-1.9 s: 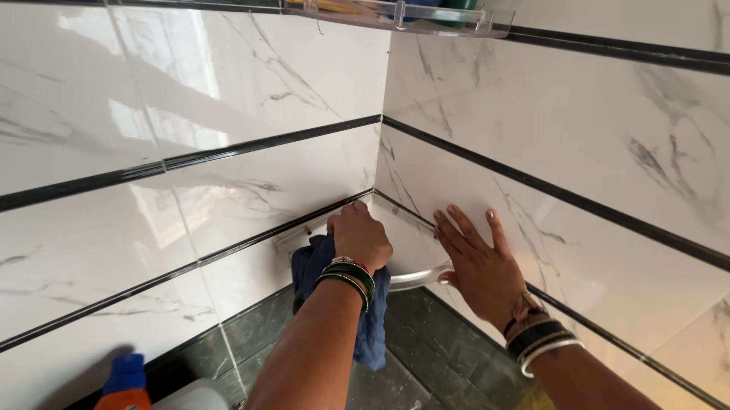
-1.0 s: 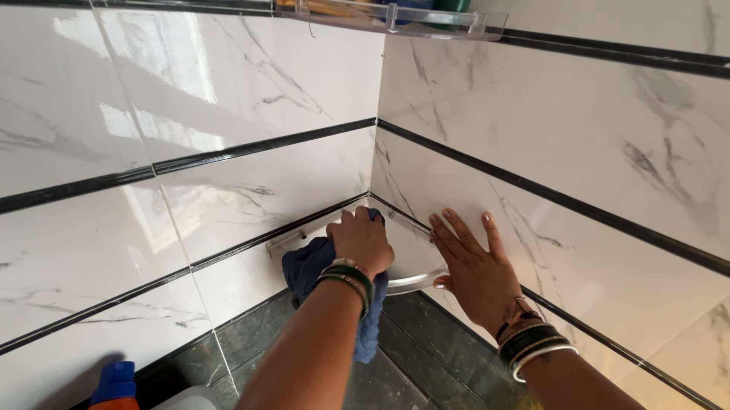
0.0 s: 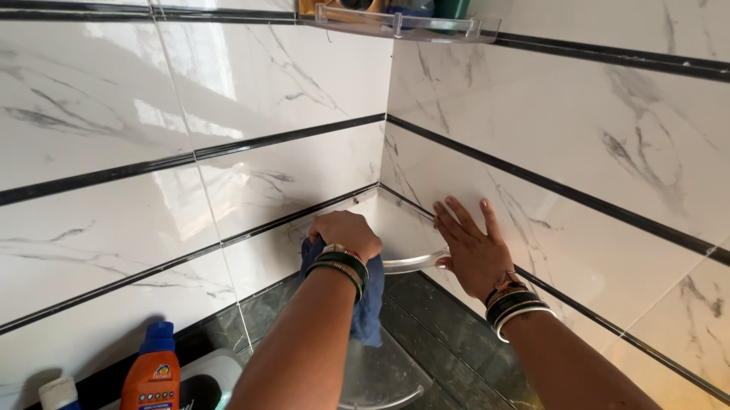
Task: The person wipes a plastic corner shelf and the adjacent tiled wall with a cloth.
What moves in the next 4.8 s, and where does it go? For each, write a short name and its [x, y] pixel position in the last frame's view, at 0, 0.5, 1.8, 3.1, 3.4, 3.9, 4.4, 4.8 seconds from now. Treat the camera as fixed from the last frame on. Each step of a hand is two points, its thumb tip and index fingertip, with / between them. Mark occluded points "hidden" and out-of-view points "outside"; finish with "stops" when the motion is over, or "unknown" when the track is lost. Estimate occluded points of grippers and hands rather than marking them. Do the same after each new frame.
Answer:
blue cleaning cloth: [370, 290] [372, 307] [364, 335] [344, 352] [395, 399] [411, 367] [402, 336] [392, 365]
left hand: [364, 247]/[352, 238] [395, 245]/[401, 236] [379, 261]/[370, 259] [357, 289]/[351, 284] [416, 330]/[411, 304] [417, 311]/[407, 270] [373, 257]/[382, 242] [361, 260]/[372, 252]
right hand: [435, 265]/[436, 220] [438, 264]/[437, 221] [438, 263]/[437, 219] [438, 267]/[434, 223] [439, 266]/[440, 223] [415, 268]/[422, 252] [404, 276]/[404, 276] [406, 271]/[416, 266]

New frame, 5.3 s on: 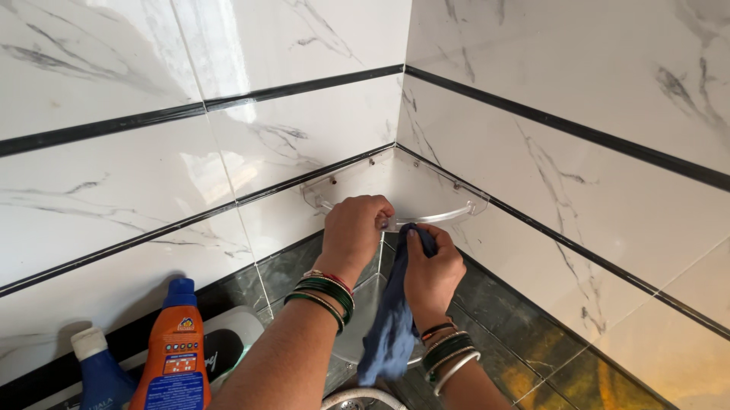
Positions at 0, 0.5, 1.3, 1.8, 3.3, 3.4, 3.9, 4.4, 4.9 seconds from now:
blue cleaning cloth: [395, 312] [395, 322] [396, 297] [359, 270] [337, 281] [320, 270] [396, 280] [313, 273] [345, 281]
left hand: [379, 216]/[390, 213] [377, 218]/[387, 212] [382, 216]/[388, 208] [362, 174]/[350, 149] [355, 215]/[358, 200] [342, 206]/[344, 194] [384, 221]/[380, 202] [355, 212]/[337, 202] [326, 209]/[318, 196]
right hand: [412, 230]/[421, 226] [398, 229]/[402, 223] [399, 222]/[404, 219] [401, 163]/[407, 147] [433, 221]/[408, 182] [435, 221]/[409, 181] [437, 228]/[412, 181] stops

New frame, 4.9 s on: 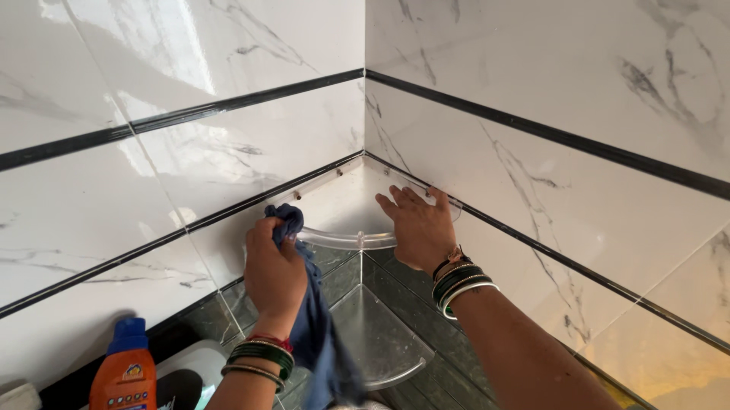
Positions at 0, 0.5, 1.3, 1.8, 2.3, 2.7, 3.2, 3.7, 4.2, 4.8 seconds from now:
blue cleaning cloth: [314, 313] [346, 327] [349, 293] [429, 279] [380, 325] [409, 311] [340, 259] [375, 305] [392, 310] [361, 272]
left hand: [289, 236]/[279, 223] [318, 255]/[308, 237] [370, 193]/[355, 198] [445, 226]/[438, 198] [421, 262]/[423, 217] [429, 252]/[429, 217] [414, 247]/[424, 215] [411, 250]/[414, 216] [427, 233]/[417, 213] [351, 211]/[348, 187]
right hand: [414, 242]/[382, 197] [414, 245]/[381, 198] [409, 247]/[396, 202] [452, 266]/[450, 220] [461, 268]/[453, 208] [455, 261]/[453, 211] [461, 255]/[448, 205] [463, 253]/[446, 207] [463, 255]/[445, 204] [457, 258]/[443, 208]

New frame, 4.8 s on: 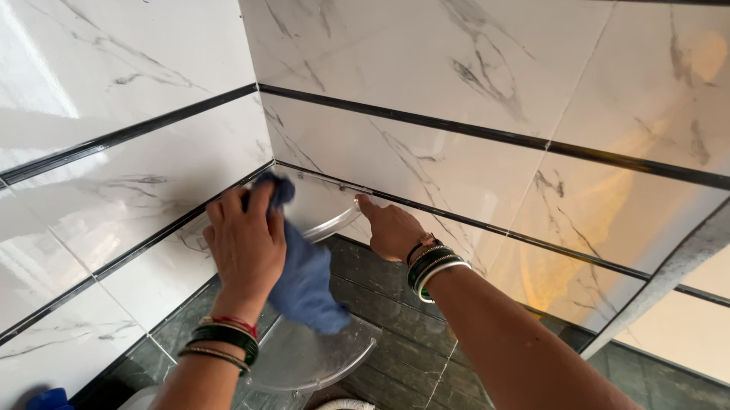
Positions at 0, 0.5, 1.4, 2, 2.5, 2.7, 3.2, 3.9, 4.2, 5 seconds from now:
blue cleaning cloth: [299, 268] [296, 271] [282, 273] [281, 281] [285, 273] [295, 268] [279, 285] [280, 281] [290, 273] [290, 270]
left hand: [277, 213]/[269, 191] [299, 203]/[307, 179] [308, 204]/[299, 179] [288, 224]/[292, 211] [293, 207]/[296, 184] [292, 221]/[281, 215] [303, 218]/[307, 196] [298, 229]/[309, 217] [298, 211]/[286, 193] [297, 224]/[306, 212]
right hand: [384, 235]/[363, 194] [383, 236]/[364, 189] [375, 236]/[363, 195] [363, 231]/[361, 199] [367, 227]/[366, 211] [367, 225]/[361, 204] [358, 217]/[365, 217] [352, 224]/[368, 217] [343, 247]/[319, 199] [333, 254]/[331, 190]

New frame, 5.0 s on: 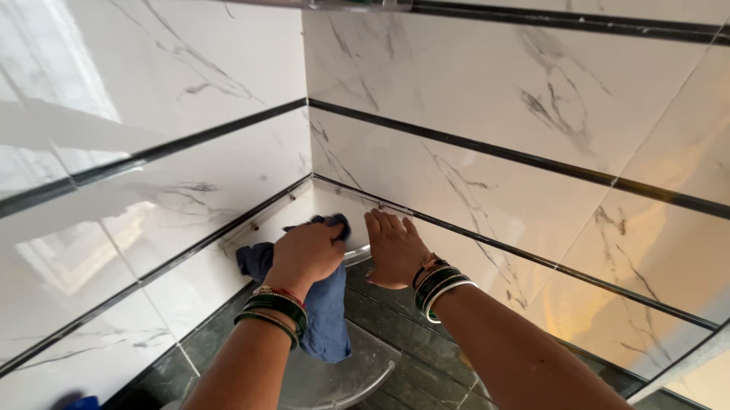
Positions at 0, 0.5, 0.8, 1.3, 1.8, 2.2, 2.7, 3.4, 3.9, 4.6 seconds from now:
blue cleaning cloth: [324, 294] [327, 286] [332, 285] [316, 297] [331, 303] [320, 302] [328, 310] [328, 285] [321, 301] [324, 284]
left hand: [336, 247]/[342, 233] [331, 219]/[333, 194] [323, 239]/[303, 234] [323, 239]/[312, 224] [327, 245]/[294, 227] [329, 255]/[283, 232] [333, 242]/[308, 260] [344, 217]/[333, 192] [341, 253]/[349, 229] [341, 238]/[359, 215]

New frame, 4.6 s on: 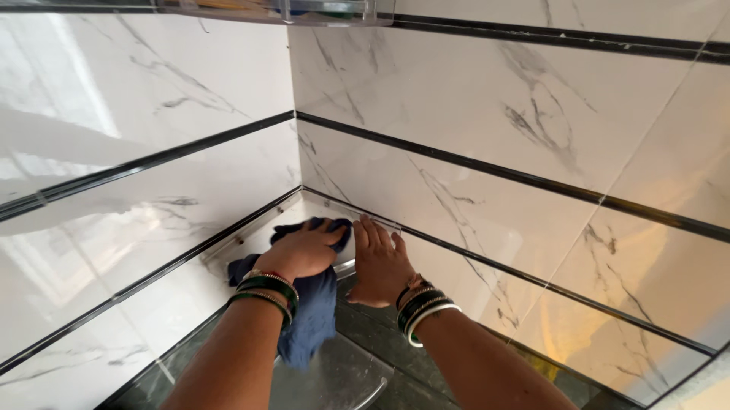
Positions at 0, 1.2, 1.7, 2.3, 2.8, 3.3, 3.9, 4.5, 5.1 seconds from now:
blue cleaning cloth: [311, 296] [327, 281] [308, 314] [313, 310] [290, 309] [306, 299] [303, 316] [261, 266] [322, 312]
left hand: [329, 250]/[348, 226] [323, 232]/[306, 204] [308, 257]/[288, 259] [327, 232]/[328, 210] [312, 265]/[324, 249] [310, 229]/[312, 209] [319, 261]/[328, 257] [325, 226]/[308, 201] [296, 249]/[271, 247]

